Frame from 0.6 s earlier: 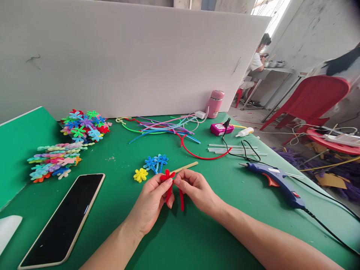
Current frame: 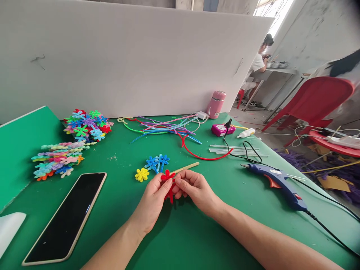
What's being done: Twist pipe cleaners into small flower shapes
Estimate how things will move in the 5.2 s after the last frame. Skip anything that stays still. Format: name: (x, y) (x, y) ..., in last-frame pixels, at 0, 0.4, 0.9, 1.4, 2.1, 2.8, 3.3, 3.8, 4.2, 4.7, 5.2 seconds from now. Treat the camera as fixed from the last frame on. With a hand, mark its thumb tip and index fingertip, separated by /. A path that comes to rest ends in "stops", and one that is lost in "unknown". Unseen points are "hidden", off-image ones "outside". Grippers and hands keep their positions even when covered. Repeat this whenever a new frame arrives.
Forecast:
red pipe cleaner flower: (169, 180) (168, 179) (168, 180) (168, 179) (169, 179) (168, 181) (169, 179) (169, 178) (169, 179) (171, 179) (176, 183)
left hand: (174, 178)/(176, 182) (173, 176)/(173, 179) (173, 179)/(173, 179) (173, 178)/(173, 182) (174, 178)/(176, 183) (172, 180)/(170, 182) (174, 178)/(175, 182) (175, 178)/(176, 183) (176, 178)/(176, 183) (178, 180)/(180, 181) (178, 187)/(177, 201)
right hand: (175, 177)/(176, 185) (176, 186)/(171, 181) (175, 186)/(170, 185) (175, 186)/(174, 186) (174, 182)/(177, 189) (176, 186)/(172, 184) (179, 181)/(173, 178) (177, 184)/(171, 180) (178, 184)/(172, 181) (178, 186)/(175, 187) (179, 189)/(183, 194)

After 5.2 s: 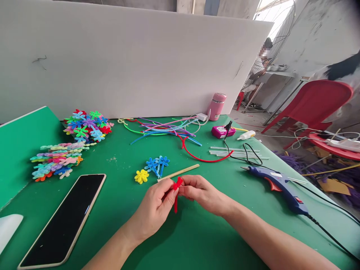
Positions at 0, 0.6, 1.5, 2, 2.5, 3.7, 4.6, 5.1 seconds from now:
red pipe cleaner flower: (177, 185) (171, 183) (174, 182) (172, 184) (168, 179) (169, 186) (175, 186) (176, 185)
left hand: (178, 190)/(177, 203) (175, 181)/(178, 184) (176, 184)/(181, 190) (179, 185)/(178, 194) (172, 180)/(174, 182) (176, 181)/(174, 192) (173, 182)/(170, 194) (175, 186)/(175, 194)
right hand: (179, 191)/(183, 197) (179, 192)/(174, 189) (179, 183)/(182, 195) (180, 188)/(184, 192) (176, 190)/(181, 196) (176, 192)/(180, 205) (176, 185)/(177, 192) (177, 182)/(181, 192)

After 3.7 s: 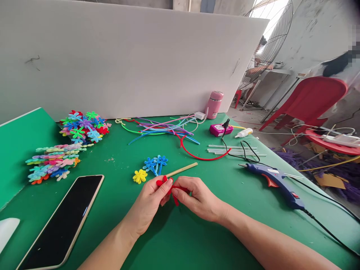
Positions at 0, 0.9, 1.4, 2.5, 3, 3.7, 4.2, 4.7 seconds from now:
red pipe cleaner flower: (167, 185) (173, 185) (174, 184) (166, 182) (165, 184) (168, 187) (175, 185) (160, 180)
left hand: (173, 180)/(172, 191) (171, 181)/(168, 193) (172, 185)/(173, 193) (170, 178)/(167, 188) (167, 177)/(164, 182) (173, 183)/(169, 190) (176, 191)/(180, 203) (162, 175)/(160, 185)
right hand: (174, 191)/(178, 204) (174, 184)/(176, 191) (175, 181)/(179, 191) (175, 179)/(176, 189) (177, 187)/(168, 180) (177, 188)/(177, 193) (176, 186)/(184, 192) (176, 187)/(174, 165)

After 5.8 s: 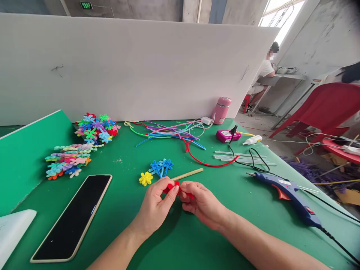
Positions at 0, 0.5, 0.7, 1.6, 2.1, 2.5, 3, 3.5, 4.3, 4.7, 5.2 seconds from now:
left hand: (179, 186)/(175, 200) (175, 184)/(176, 194) (176, 184)/(177, 197) (176, 183)/(177, 196) (172, 181)/(172, 186) (175, 186)/(174, 190) (178, 187)/(176, 196) (178, 188)/(176, 198) (173, 184)/(170, 188) (175, 186)/(172, 190) (179, 187)/(175, 197)
right hand: (181, 188)/(188, 197) (180, 187)/(187, 200) (180, 190)/(187, 203) (179, 187)/(186, 199) (184, 190)/(177, 177) (179, 193)/(181, 195) (179, 186)/(188, 199) (178, 187)/(186, 201) (180, 191)/(177, 184) (182, 192)/(184, 200) (183, 189)/(192, 196)

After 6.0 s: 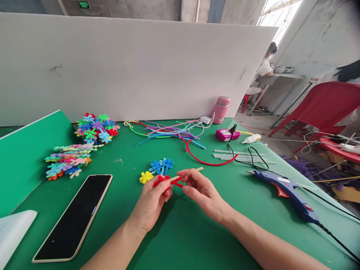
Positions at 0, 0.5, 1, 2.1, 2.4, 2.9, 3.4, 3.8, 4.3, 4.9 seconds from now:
left hand: (171, 180)/(167, 185) (174, 183)/(171, 188) (177, 184)/(173, 193) (173, 181)/(169, 183) (172, 181)/(169, 185) (175, 184)/(172, 186) (179, 184)/(177, 194) (180, 186)/(177, 193) (172, 181)/(168, 186) (176, 187)/(171, 189)
right hand: (183, 187)/(177, 177) (180, 191)/(179, 192) (181, 186)/(189, 198) (178, 190)/(175, 189) (181, 190)/(177, 177) (181, 191)/(181, 195) (184, 187)/(189, 194) (180, 186)/(186, 197) (180, 192)/(177, 179) (182, 191)/(183, 198)

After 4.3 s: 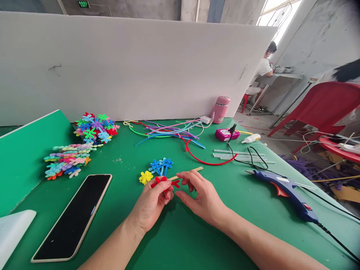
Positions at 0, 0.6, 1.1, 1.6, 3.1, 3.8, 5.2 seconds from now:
red pipe cleaner flower: (163, 183) (165, 185) (167, 188) (165, 188) (165, 186) (172, 197) (166, 188)
left hand: (172, 180)/(167, 186) (175, 187)/(171, 189) (179, 187)/(176, 199) (177, 187)/(173, 197) (177, 185)/(173, 192) (183, 194)/(185, 206) (176, 189)/(170, 198)
right hand: (179, 192)/(176, 179) (181, 191)/(182, 197) (184, 188)/(192, 194) (180, 187)/(187, 197) (180, 187)/(190, 197) (185, 187)/(193, 192) (181, 192)/(190, 202)

